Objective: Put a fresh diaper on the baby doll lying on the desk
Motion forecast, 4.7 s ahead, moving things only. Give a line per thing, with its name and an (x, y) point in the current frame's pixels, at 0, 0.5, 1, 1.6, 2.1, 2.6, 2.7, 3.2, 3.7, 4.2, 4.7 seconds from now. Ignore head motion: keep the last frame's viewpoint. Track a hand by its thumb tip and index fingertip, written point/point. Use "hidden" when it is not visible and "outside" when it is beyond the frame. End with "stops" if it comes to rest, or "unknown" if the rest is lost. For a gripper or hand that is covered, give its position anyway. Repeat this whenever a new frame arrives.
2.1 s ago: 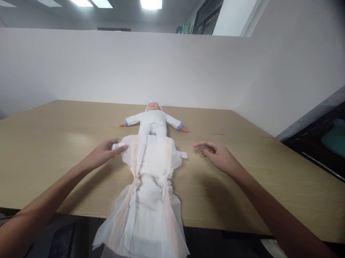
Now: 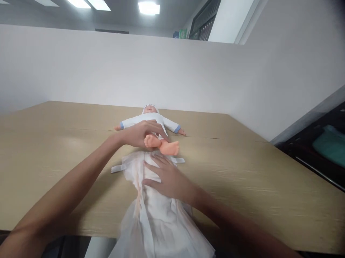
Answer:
white disposable diaper: (156, 199) (149, 177) (147, 158) (144, 157) (143, 152) (144, 156) stops
baby doll in white outfit: (152, 122) (154, 123) (154, 122) (152, 121) (151, 122) (149, 123) (150, 123) (148, 126) stops
left hand: (157, 148)/(169, 143) (149, 130)/(160, 122) (148, 129)/(158, 119) (147, 129)/(157, 119) (146, 130)/(157, 119) (150, 140)/(160, 130) (151, 144)/(161, 133) (130, 157)/(134, 157) (119, 165)/(130, 161) (121, 165)/(132, 162) (125, 169)/(137, 161)
right hand: (142, 184)/(142, 165) (131, 159)/(135, 147) (133, 140)/(137, 140) (137, 143)/(140, 138) (157, 141)/(154, 142) (160, 149)/(166, 134) (159, 145)/(163, 130) (170, 146)/(162, 142) (169, 155)/(165, 154) (170, 151)/(164, 155) (154, 172)/(162, 158)

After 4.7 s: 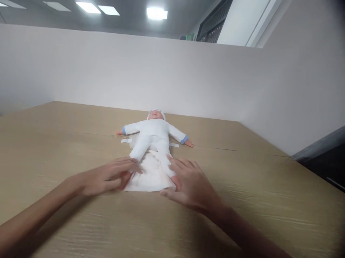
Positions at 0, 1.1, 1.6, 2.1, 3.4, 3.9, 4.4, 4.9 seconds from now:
white disposable diaper: (152, 171) (153, 140) (154, 156) (155, 159) (151, 159) stops
baby doll in white outfit: (154, 135) (154, 135) (154, 135) (157, 152) (152, 154) stops
left hand: (128, 185)/(141, 175) (148, 126)/(142, 132) (150, 138)/(148, 144) (155, 137)/(146, 143) (175, 163)/(172, 153) (173, 163)/(171, 153) (170, 160)/(179, 136) (166, 150)/(176, 136)
right hand: (161, 190)/(170, 172) (168, 129)/(167, 134) (170, 142)/(167, 145) (174, 147)/(170, 151) (180, 167)/(185, 167) (178, 162)/(184, 170) unknown

